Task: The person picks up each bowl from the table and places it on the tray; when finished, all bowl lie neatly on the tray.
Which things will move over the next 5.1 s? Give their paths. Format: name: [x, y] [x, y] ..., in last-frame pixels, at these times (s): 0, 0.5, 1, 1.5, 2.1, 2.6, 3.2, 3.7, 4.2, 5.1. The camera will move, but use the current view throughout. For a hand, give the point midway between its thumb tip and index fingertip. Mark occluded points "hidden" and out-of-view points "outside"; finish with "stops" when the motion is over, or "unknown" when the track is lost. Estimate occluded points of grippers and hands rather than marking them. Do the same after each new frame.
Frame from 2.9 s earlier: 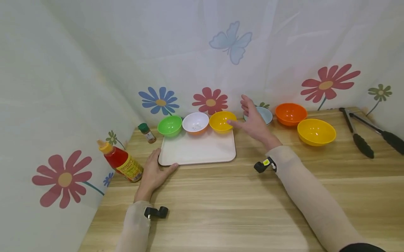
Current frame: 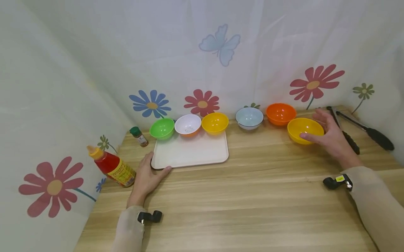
yellow bowl: [305, 131] [305, 131] [306, 131] [307, 127] [296, 119] [283, 118] [259, 118] [241, 120] [222, 123] [187, 129]
right hand: [302, 120] [300, 126] [300, 129] [301, 125] [291, 118] [278, 117] [255, 117] [237, 119] [219, 122] [185, 128]

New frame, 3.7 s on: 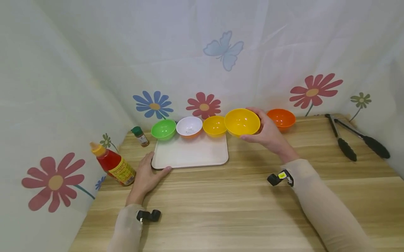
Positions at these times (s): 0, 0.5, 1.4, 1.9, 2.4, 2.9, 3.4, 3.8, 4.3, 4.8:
yellow bowl: [242, 122] [223, 125] [189, 130] [172, 140] [166, 145] [165, 150] [163, 153] stops
right hand: [238, 122] [220, 124] [187, 129] [171, 138] [166, 143] [164, 147] [163, 150] [164, 149] [166, 138] [179, 116]

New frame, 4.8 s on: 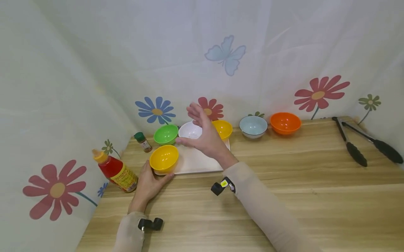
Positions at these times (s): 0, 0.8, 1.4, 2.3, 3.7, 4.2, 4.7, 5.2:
right hand: [181, 121] [221, 99] [260, 90] [294, 93] [282, 117] stops

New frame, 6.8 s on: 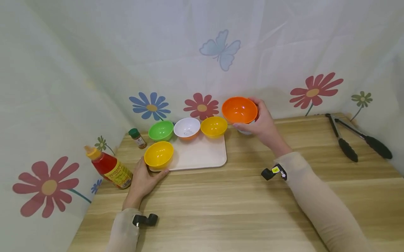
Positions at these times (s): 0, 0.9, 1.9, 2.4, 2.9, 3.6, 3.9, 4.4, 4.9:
orange bowl: [240, 111] [204, 121] [188, 139] [188, 147] [188, 152] stops
right hand: [236, 111] [201, 121] [186, 136] [185, 144] [185, 150] [186, 149] [186, 149] [187, 143] [192, 130]

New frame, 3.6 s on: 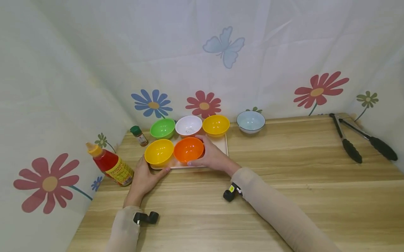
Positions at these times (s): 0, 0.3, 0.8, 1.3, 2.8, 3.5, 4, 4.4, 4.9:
right hand: [188, 148] [188, 147] [188, 142] [194, 128] [247, 95] [253, 107] [248, 118] [248, 121] [248, 122]

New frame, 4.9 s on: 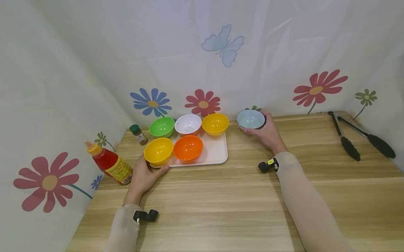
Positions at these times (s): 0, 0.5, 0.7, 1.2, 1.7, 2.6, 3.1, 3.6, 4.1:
light blue bowl: [251, 120] [253, 115] [253, 112] [249, 110] [245, 113] [227, 129] [221, 137] [217, 144] [217, 145]
right hand: [247, 120] [249, 116] [248, 113] [246, 111] [243, 114] [224, 129] [217, 137] [214, 143] [214, 145]

